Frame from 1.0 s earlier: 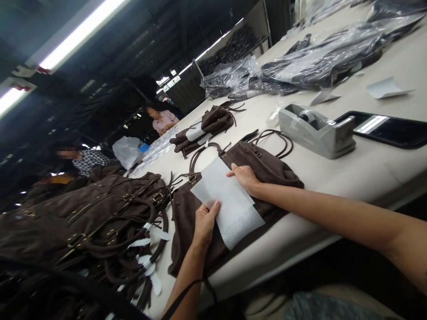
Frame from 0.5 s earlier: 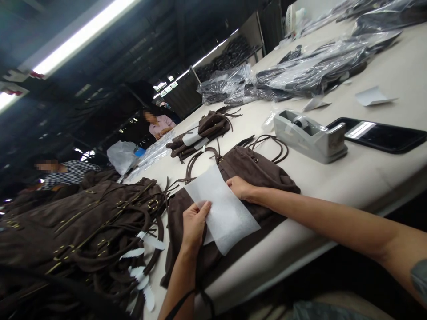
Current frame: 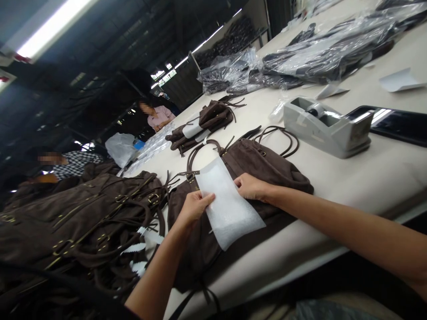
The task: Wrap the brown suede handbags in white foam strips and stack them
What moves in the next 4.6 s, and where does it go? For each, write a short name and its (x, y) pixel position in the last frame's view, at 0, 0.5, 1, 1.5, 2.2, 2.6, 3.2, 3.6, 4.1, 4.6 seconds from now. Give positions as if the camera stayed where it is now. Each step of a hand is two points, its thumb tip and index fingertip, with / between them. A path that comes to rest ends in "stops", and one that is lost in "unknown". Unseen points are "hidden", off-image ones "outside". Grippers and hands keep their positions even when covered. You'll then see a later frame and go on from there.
piece of clear tape: hidden hidden hidden hidden hidden hidden hidden hidden (335, 96) (375, 131)
left hand: (219, 195)/(214, 201) (219, 193)/(218, 197) (214, 192)/(211, 194) (212, 192)/(213, 195) (211, 190)/(205, 186) (216, 195)/(223, 182) (230, 194)/(221, 180) stops
right hand: (229, 200)/(231, 199) (235, 207)/(237, 204) (242, 208)/(243, 208) (244, 202)/(247, 207) (231, 203)/(222, 187) (231, 204)/(223, 185) (266, 191)/(255, 188) (344, 103)/(346, 117) (342, 102)/(349, 106) (377, 136)/(389, 148)

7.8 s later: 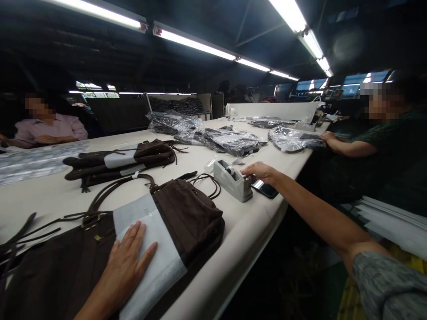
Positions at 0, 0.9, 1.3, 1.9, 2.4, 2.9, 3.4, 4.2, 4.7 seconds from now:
piece of clear tape: (241, 173) (201, 204) (134, 220) (137, 226) (145, 228) hidden hidden hidden hidden
piece of clear tape: hidden hidden hidden hidden hidden hidden (241, 172) (197, 197) (152, 223)
left hand: (145, 251)/(149, 230) (156, 244)/(148, 227) (157, 245)/(146, 227) (155, 247)/(143, 230) (155, 248)/(140, 234) (151, 246)/(140, 235) (148, 245)/(140, 234) (148, 245)/(140, 235) (146, 252)/(143, 238)
right hand: (240, 172)/(244, 173) (198, 202)/(202, 204) (134, 216)/(134, 218) (137, 225)/(142, 225) (148, 234)/(155, 229) (146, 208)/(144, 191) (240, 171)/(244, 178) unknown

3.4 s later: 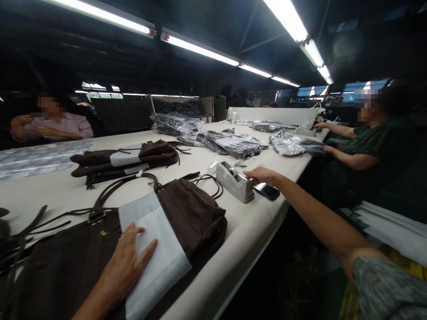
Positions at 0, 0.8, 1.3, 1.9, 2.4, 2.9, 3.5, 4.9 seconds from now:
brown suede handbag: (137, 256) (137, 256) (137, 256) (137, 256) (137, 256) (137, 256) (137, 256) (151, 252)
piece of clear tape: (244, 173) (201, 196) (159, 219) (132, 231) (136, 231) (133, 227) hidden hidden
left hand: (152, 241)/(144, 231) (152, 241)/(144, 232) (151, 247)/(148, 234) (148, 252)/(147, 237) (147, 254)/(146, 240) (143, 255)/(140, 248) (141, 255)/(140, 246) (186, 283)/(173, 249)

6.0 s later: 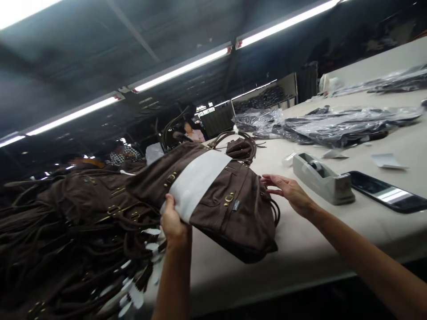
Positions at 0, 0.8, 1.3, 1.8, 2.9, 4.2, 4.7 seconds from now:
brown suede handbag: hidden (236, 232) (231, 236) (230, 232) (228, 232) (242, 239) (241, 238)
white foam strip: hidden (235, 227) (228, 227) (230, 225) (226, 230) (223, 238) (221, 238)
right hand: (270, 176)/(262, 179) (275, 198)/(290, 203) (273, 203)/(274, 206) (291, 217)/(281, 210) (271, 195)/(272, 198) (265, 217)/(265, 203) (263, 216)/(264, 201)

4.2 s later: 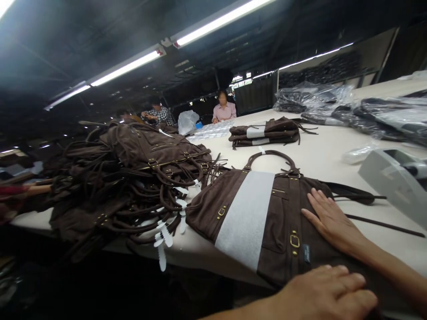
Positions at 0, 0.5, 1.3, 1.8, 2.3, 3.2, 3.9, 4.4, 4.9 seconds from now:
brown suede handbag: (267, 224) (269, 223) (273, 222) (275, 225) (273, 222) (269, 216) (275, 219) stops
white foam strip: (247, 216) (247, 216) (261, 219) (261, 219) (262, 219) (260, 213) (264, 215) (266, 217) (268, 215)
right hand: (304, 212)/(306, 196) (302, 210)/(304, 194) (307, 201)/(304, 187) (308, 200)/(305, 187) (311, 199)/(307, 186) (316, 195)/(304, 179) (380, 249)/(345, 230) (406, 282)/(381, 260) outside

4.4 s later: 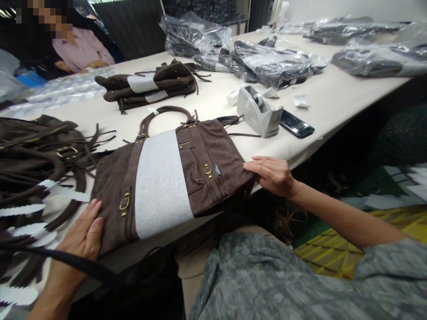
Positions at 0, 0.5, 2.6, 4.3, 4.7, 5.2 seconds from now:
brown suede handbag: (168, 182) (165, 182) (165, 182) outside (141, 61) (140, 63)
white foam strip: (161, 182) (164, 180) (164, 180) outside (128, 63) (128, 66)
left hand: (99, 220)/(100, 201) (170, 213)/(167, 186) (94, 192)/(94, 202) outside (16, 125)/(16, 121) unknown
right hand: (252, 175)/(241, 170) (269, 187)/(266, 176) (233, 136)/(235, 128) outside (169, 73)/(171, 66) (168, 129)/(167, 130)

